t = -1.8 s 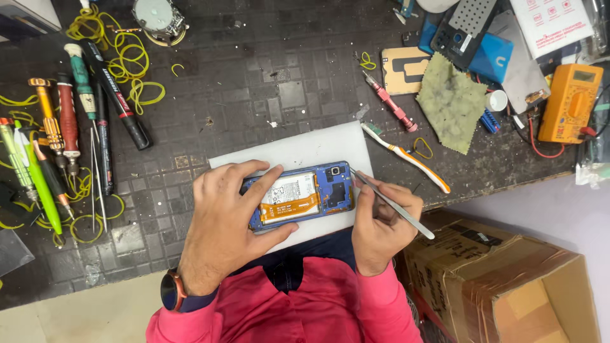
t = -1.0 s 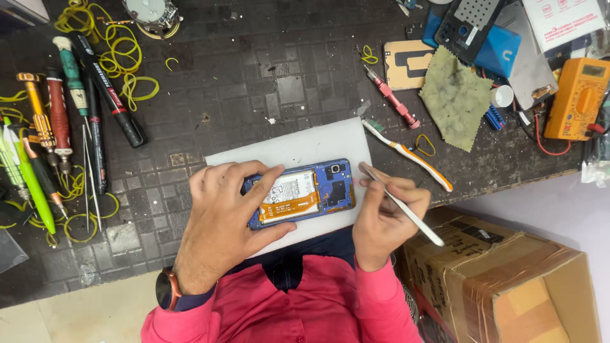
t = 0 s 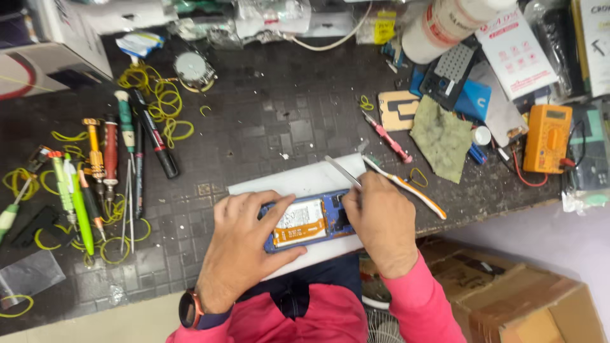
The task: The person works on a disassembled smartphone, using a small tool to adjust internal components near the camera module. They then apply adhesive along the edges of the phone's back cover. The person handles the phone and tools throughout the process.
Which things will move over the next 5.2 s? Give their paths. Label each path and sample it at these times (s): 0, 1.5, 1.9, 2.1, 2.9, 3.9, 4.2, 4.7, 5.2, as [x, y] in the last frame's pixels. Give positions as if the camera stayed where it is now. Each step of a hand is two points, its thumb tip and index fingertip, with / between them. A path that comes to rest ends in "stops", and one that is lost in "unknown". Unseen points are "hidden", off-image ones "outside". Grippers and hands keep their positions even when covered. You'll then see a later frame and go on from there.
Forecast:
metal tweezers: [349, 177] [347, 174] [392, 169] [417, 175] [399, 190] [380, 190] [377, 199] [375, 195] [389, 191]
right hand: [354, 190]/[364, 190] [352, 188]/[362, 188] [389, 189]/[388, 189] [412, 192]/[401, 202] [373, 190]/[383, 183] [350, 188]/[360, 187] [344, 191]/[353, 192] [344, 189]/[353, 192] [349, 184]/[359, 186]

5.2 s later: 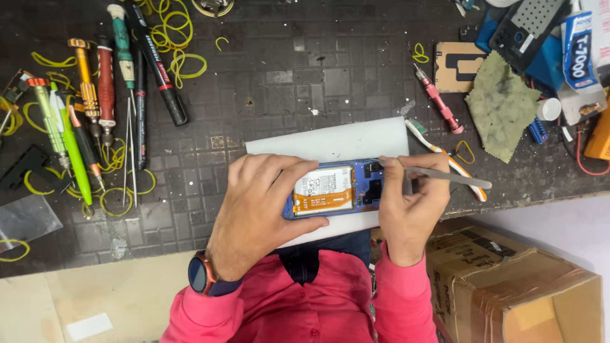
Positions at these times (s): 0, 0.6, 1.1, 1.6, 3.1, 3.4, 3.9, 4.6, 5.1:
metal tweezers: [438, 174] [389, 163] [354, 155] [353, 147] [502, 119] stops
white and orange toothbrush: [448, 159] [448, 159] hidden hidden [444, 161] [463, 159] [425, 174] [507, 139] [547, 81]
green cleaning cloth: [501, 105] [501, 105] [501, 105] [501, 105] [501, 105] [501, 105] [501, 105] [501, 105] [497, 84]
left hand: [322, 225]/[311, 166] [321, 225]/[310, 167] [319, 228]/[308, 167] [319, 227]/[308, 166] [322, 227]/[311, 166] [322, 228]/[311, 167] [321, 228]/[311, 167] [318, 224]/[294, 162] [320, 225]/[295, 161]
right hand: [388, 157]/[399, 161] [408, 150]/[400, 146] [364, 162]/[365, 150] [356, 160]/[360, 146] [435, 166]/[449, 152] [455, 164]/[457, 147] [422, 180]/[407, 161] [508, 154]/[510, 142] [485, 107]/[494, 107]

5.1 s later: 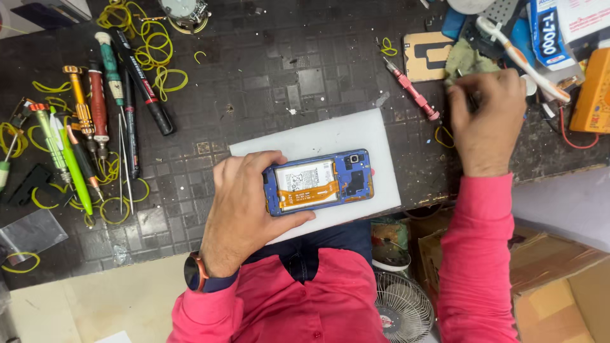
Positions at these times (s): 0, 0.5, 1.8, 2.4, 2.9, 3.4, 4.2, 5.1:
blue smartphone: [318, 182] [318, 183] [318, 182] [319, 180] [320, 181] [325, 183] [337, 181] [334, 176]
green cleaning cloth: [470, 67] [581, 65] [367, 147] [364, 160] [368, 150] [482, 123] stops
left hand: [308, 216]/[275, 156] [308, 217]/[278, 156] [307, 217]/[283, 156] [308, 215]/[284, 155] [308, 216]/[286, 156] [313, 215]/[300, 156] [323, 204]/[309, 171] [313, 199]/[325, 171]
right hand: [460, 90]/[468, 89] outside/[583, 73] [376, 161]/[360, 157] [386, 166]/[376, 162] [389, 156]/[383, 150] [484, 148]/[504, 139] [475, 142]/[483, 144] [467, 140]/[472, 142]

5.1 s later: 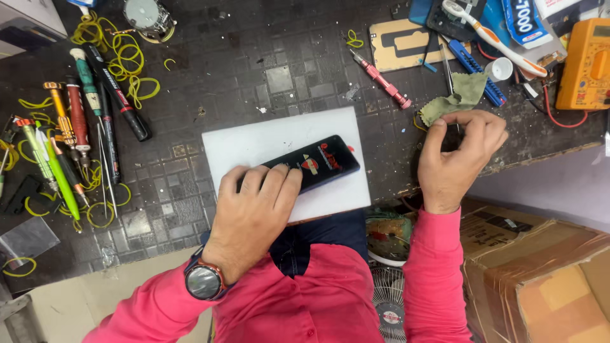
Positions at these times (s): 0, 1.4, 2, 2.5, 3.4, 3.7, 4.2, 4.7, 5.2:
blue smartphone: [303, 170] [279, 181] [274, 180] [275, 178] [273, 175] [277, 176] stops
blue T-7000 glue tube: [524, 17] [524, 17] [524, 17] [524, 17] [524, 17] [524, 17] [524, 17] [524, 17] [540, 14]
left hand: [285, 194]/[293, 165] [294, 213]/[273, 154] [289, 209]/[265, 155] [287, 208]/[273, 175] [264, 192]/[257, 174] [260, 191]/[258, 176] [230, 181]/[231, 189] [216, 176]/[168, 163] [215, 175]/[172, 169]
right hand: [442, 126]/[447, 128] [355, 205]/[357, 199] [356, 202]/[358, 199] [354, 199]/[361, 198] [353, 194]/[361, 194] [354, 196]/[363, 196] [353, 204]/[364, 198] [539, 59]/[566, 48] [535, 41]/[588, 32]

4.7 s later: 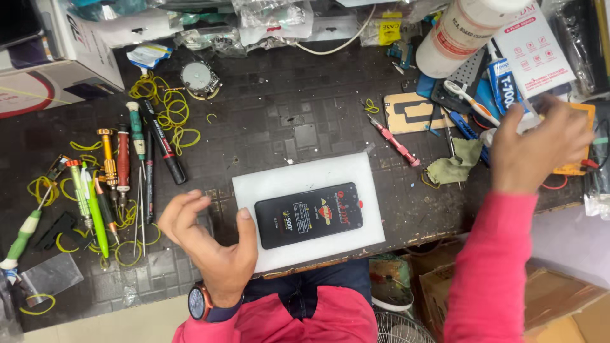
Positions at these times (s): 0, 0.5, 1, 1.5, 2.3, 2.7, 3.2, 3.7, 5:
blue smartphone: [309, 215] [309, 215] [309, 215] [309, 215] [309, 215] [309, 215] [306, 201] stops
blue T-7000 glue tube: [506, 89] [510, 88] [547, 188] [408, 259] [418, 219] [363, 204] [368, 201] [368, 196] [394, 220]
small white glue cap: [493, 51] [494, 50] [471, 193] [342, 277] hidden hidden [288, 135] stops
left hand: [241, 212]/[202, 198] [240, 211]/[205, 204] [267, 230]/[221, 235] [355, 278]/[348, 264] [288, 168]/[289, 157] [314, 160]/[317, 150] [325, 229]/[318, 170] [323, 230]/[318, 182] [324, 235]/[324, 179]
right hand: [513, 123]/[534, 116] [509, 107]/[550, 104] [573, 195]/[581, 178] [440, 243]/[412, 229] [415, 209]/[409, 198] [363, 209]/[369, 190] [372, 210]/[367, 185] [361, 200]/[370, 188] [380, 225]/[386, 198]

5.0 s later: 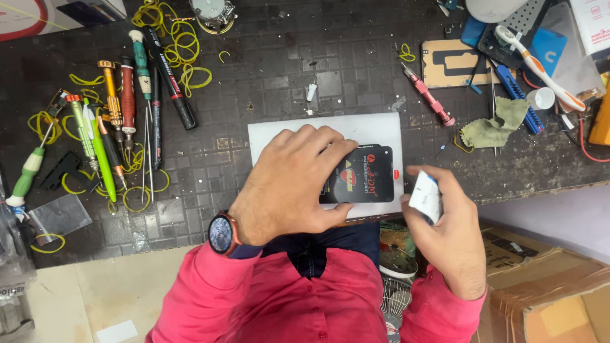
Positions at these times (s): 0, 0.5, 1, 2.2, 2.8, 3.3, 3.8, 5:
blue T-7000 glue tube: [425, 196] [440, 207] [430, 225] [353, 227] [348, 229] [350, 229] [354, 228] [365, 228]
left hand: [345, 209]/[351, 147] [346, 206]/[357, 144] [356, 196]/[355, 150] [344, 164]/[361, 150] [341, 162]/[360, 150] stops
right hand: [406, 200]/[416, 171] [472, 188]/[424, 187] [444, 216]/[413, 204] [366, 225]/[356, 212] [360, 226]/[354, 215] [362, 227]/[353, 214] [367, 226]/[358, 212] [377, 227]/[370, 212]

